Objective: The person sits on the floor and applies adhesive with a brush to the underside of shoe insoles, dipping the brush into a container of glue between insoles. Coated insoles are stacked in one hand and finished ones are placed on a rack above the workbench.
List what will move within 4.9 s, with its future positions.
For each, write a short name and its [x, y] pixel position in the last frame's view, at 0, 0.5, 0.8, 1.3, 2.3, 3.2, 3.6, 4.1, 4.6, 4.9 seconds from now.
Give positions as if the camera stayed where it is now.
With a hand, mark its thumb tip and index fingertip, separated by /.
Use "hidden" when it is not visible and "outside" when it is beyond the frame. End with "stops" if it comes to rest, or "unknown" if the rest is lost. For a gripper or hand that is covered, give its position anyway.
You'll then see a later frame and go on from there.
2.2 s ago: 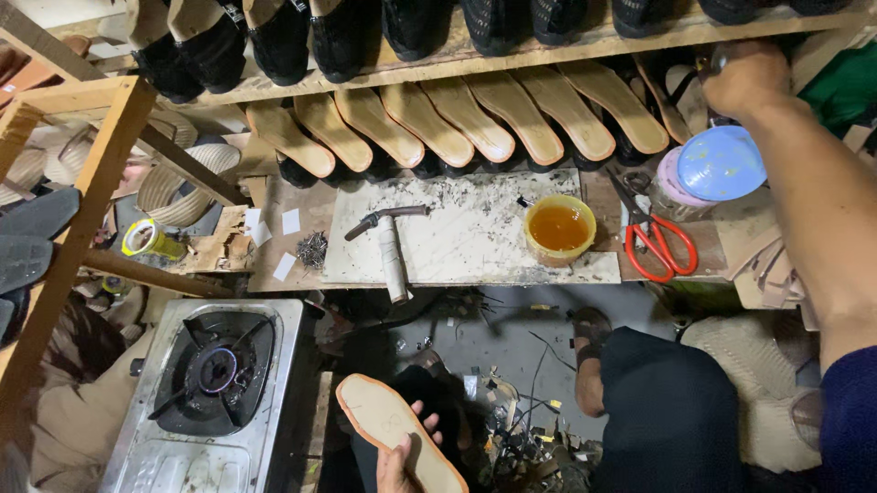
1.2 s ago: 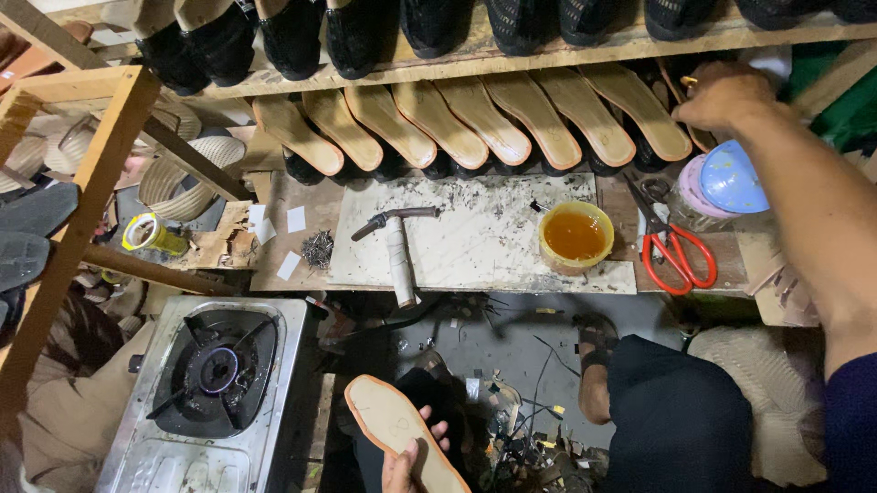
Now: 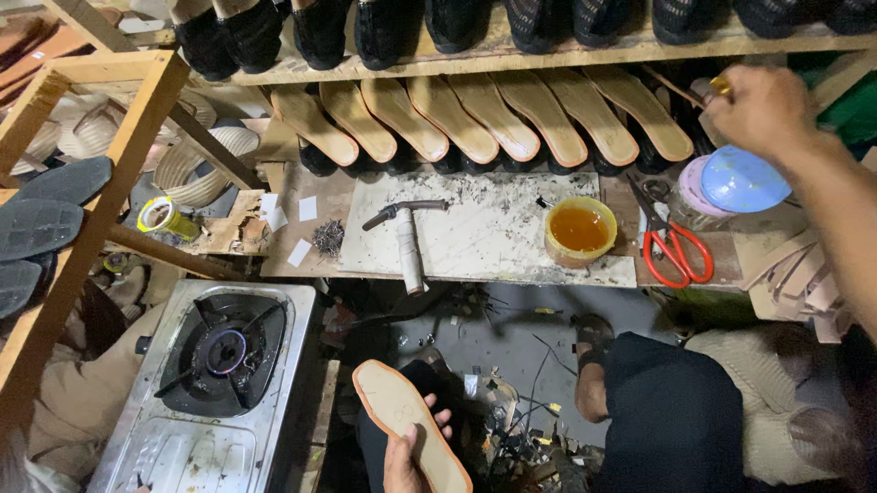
tan insole with orange edge: [410, 426] [434, 436] [445, 444] [483, 446] [475, 461] [493, 449] [500, 449] [480, 430] [461, 447] [446, 450]
glue brush with yellow-tipped handle: [726, 88] [762, 178] [679, 247] [545, 348] [615, 218] [567, 305] [534, 351] [512, 449] [606, 205] [605, 183]
left hand: [409, 423]/[411, 399] [432, 440]/[422, 396] [444, 444]/[446, 400] [485, 453]/[476, 374] [472, 452]/[474, 396] [489, 449]/[479, 370] [498, 450]/[488, 370] [405, 400]/[467, 351] [429, 415]/[461, 384] [419, 428]/[439, 391]
right hand: [712, 99]/[726, 95] [769, 151]/[736, 169] [677, 251]/[665, 240] [545, 344]/[539, 338] [598, 229]/[608, 222] [556, 326]/[557, 307] [517, 367]/[519, 356] [507, 469]/[502, 457] [586, 218]/[595, 213] [586, 203]/[602, 198]

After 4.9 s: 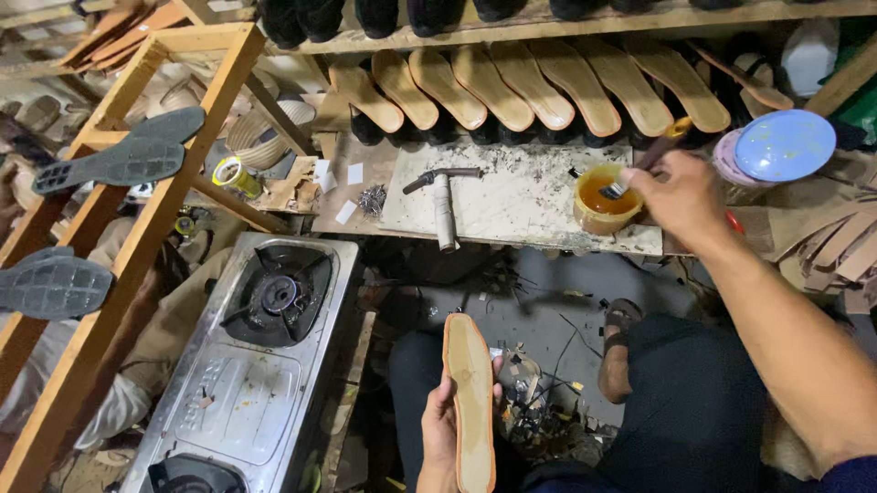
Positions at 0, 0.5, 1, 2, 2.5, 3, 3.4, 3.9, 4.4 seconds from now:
tan insole with orange edge: [470, 403] [500, 391] [502, 389] [459, 331] [448, 332] [446, 317] [459, 322] [460, 332] [461, 333]
glue brush with yellow-tipped handle: [647, 159] [579, 284] [545, 358] hidden hidden hidden [572, 299] [541, 383] [541, 409]
left hand: [447, 379]/[467, 350] [478, 368]/[495, 325] [485, 367]/[503, 327] [437, 321]/[458, 304] [430, 322]/[444, 301] [429, 315]/[435, 288] [437, 327]/[453, 293] [439, 332]/[446, 292] [440, 332]/[442, 291]
right hand: [626, 178]/[643, 175] [569, 300]/[566, 292] [543, 365]/[543, 354] unknown

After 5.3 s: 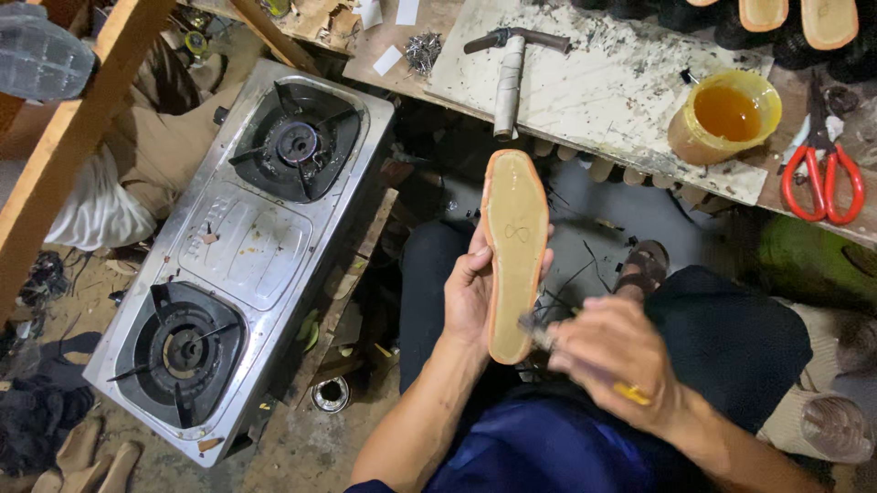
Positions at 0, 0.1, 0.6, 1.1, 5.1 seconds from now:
tan insole with orange edge: [514, 255] [503, 258] [544, 318] [527, 323] hidden
glue brush with yellow-tipped handle: [584, 360] [580, 378] [642, 281] [655, 282] outside
left hand: [486, 251]/[499, 194] [478, 251]/[491, 196] [519, 323]/[551, 267] [502, 319]/[533, 267] unknown
right hand: [562, 363]/[568, 340] [561, 379]/[561, 358] [608, 273]/[628, 259] [626, 286]/[639, 273] outside

